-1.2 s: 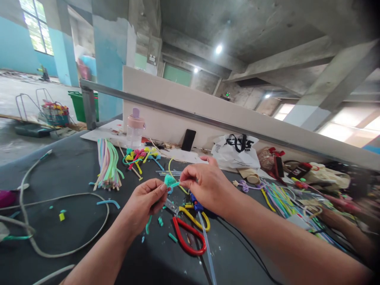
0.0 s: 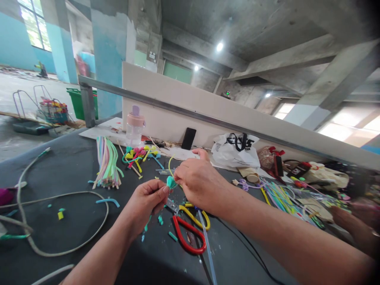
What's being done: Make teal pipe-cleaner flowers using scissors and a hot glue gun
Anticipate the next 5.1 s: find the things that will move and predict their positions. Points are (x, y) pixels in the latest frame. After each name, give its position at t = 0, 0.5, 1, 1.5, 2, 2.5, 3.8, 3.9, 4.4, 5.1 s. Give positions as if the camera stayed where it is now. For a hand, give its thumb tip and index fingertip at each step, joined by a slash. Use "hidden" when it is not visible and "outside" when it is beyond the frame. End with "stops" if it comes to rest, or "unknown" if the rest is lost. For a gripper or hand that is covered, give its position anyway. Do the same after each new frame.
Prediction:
teal pipe-cleaner flower: (171, 183) (171, 183) (172, 184) (173, 184) (166, 179) (160, 175) (168, 182) (169, 181) (169, 182) (171, 184)
blue hot glue gun: (205, 204) (205, 204) (205, 204) (205, 204) (205, 204) (205, 204) (205, 204) (205, 204) (206, 200) (232, 196)
left hand: (172, 187)/(164, 200) (171, 186)/(165, 199) (173, 187)/(165, 202) (172, 187)/(167, 202) (166, 184)/(163, 193) (159, 181)/(161, 186) (168, 186)/(165, 193) (169, 186)/(166, 193) (169, 187)/(165, 194) (171, 187)/(166, 196)
right hand: (185, 180)/(180, 186) (183, 174)/(180, 178) (181, 180)/(182, 186) (180, 178)/(181, 183) (190, 195)/(186, 198) (175, 235)/(174, 236) (196, 225)/(187, 223) (210, 220)/(200, 212) (215, 213)/(202, 194) (212, 207)/(209, 195)

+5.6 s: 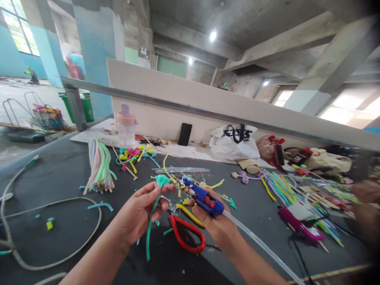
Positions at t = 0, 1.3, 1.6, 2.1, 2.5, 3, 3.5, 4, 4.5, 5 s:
blue hot glue gun: (204, 199) (191, 206) (191, 206) (192, 204) (193, 204) (191, 203) (199, 206) (202, 197) (203, 194) (220, 201)
left hand: (163, 189)/(164, 189) (161, 184)/(158, 191) stops
right hand: (192, 206)/(195, 195) (186, 217)/(192, 201) (186, 216)/(191, 202) (187, 213)/(193, 199) (188, 213)/(195, 199) (187, 213)/(193, 200) (194, 216)/(200, 198) (213, 204)/(204, 190) (216, 202)/(205, 188) (172, 235)/(170, 231)

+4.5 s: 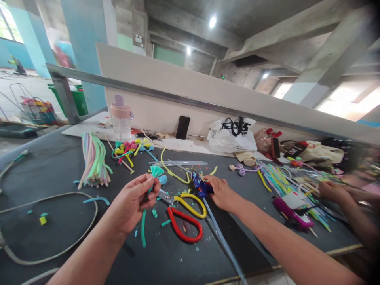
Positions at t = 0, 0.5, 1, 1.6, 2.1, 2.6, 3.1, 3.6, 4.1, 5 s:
teal pipe-cleaner flower: (156, 173) (156, 172) (153, 170) (163, 178) (163, 180) (162, 180) (162, 181) (160, 181) (157, 183) (157, 181)
blue hot glue gun: (201, 186) (218, 193) stops
short teal pipe-cleaner piece: (166, 223) (165, 224) (166, 210) (169, 182) hidden hidden hidden hidden hidden hidden
left hand: (157, 179)/(154, 186) (157, 179)/(154, 186) (154, 176)/(151, 183) (163, 182)/(157, 193) (164, 183)/(159, 195) (165, 184)/(160, 196) (165, 185)/(162, 197) (161, 187)/(161, 196) (156, 190)/(159, 199) (155, 188)/(154, 198)
right hand: (214, 194)/(203, 180) (170, 226)/(168, 222) (172, 211)/(169, 213) (174, 179)/(175, 185) (177, 178)/(174, 185) (179, 180)/(174, 185) (178, 182)/(173, 186) (174, 183)/(171, 187) (172, 186)/(170, 191) (171, 180)/(171, 160)

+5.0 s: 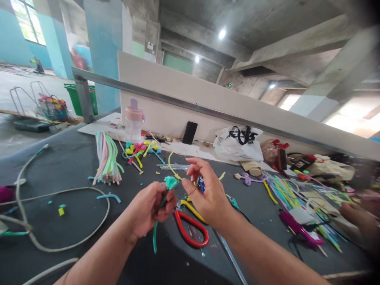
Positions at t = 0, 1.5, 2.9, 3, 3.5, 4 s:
teal pipe-cleaner flower: (170, 184) (177, 188) (179, 192) (180, 193) (183, 188) (181, 191)
left hand: (168, 190)/(168, 200) (175, 192)/(172, 206) (176, 197)/(174, 210) (175, 196)/(178, 208) (179, 195)/(181, 198) (178, 196)/(177, 205)
right hand: (185, 184)/(185, 164) (173, 194)/(175, 185) (181, 196)/(175, 188) (182, 195)/(177, 188) (185, 191)/(181, 187) (185, 194)/(177, 191)

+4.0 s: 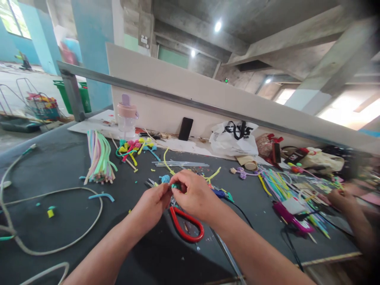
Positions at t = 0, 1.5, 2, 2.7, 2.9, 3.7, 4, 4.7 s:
teal pipe-cleaner flower: (175, 187) (161, 190) (181, 185) (167, 170) (165, 171) (168, 173) (187, 190) (201, 204)
blue hot glue gun: (218, 193) (218, 193) (218, 193) (216, 190) (216, 189) (237, 171) (240, 167) (203, 170)
left hand: (172, 192)/(171, 201) (159, 197)/(155, 206) (181, 189)/(176, 186) (167, 178)/(163, 186) (168, 179)/(164, 187) (169, 179)/(165, 190) (187, 198)/(191, 204) (200, 206)/(197, 219)
right hand: (178, 190)/(171, 187) (216, 195)/(210, 185) (238, 209)/(230, 195) (228, 204)/(227, 194) (229, 204)/(225, 191) (229, 184)/(225, 173) (220, 182)/(218, 173) (203, 187)/(198, 171)

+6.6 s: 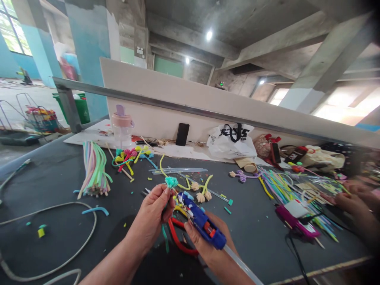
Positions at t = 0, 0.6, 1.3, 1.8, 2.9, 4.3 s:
blue hot glue gun: (203, 222) (200, 219) (201, 218) (197, 218) (202, 219) (212, 225)
right hand: (187, 223)/(192, 231) (186, 221)/(191, 229) (187, 219)/(191, 227) (185, 221)/(191, 231) (188, 219)/(190, 226) (195, 225)/(198, 232)

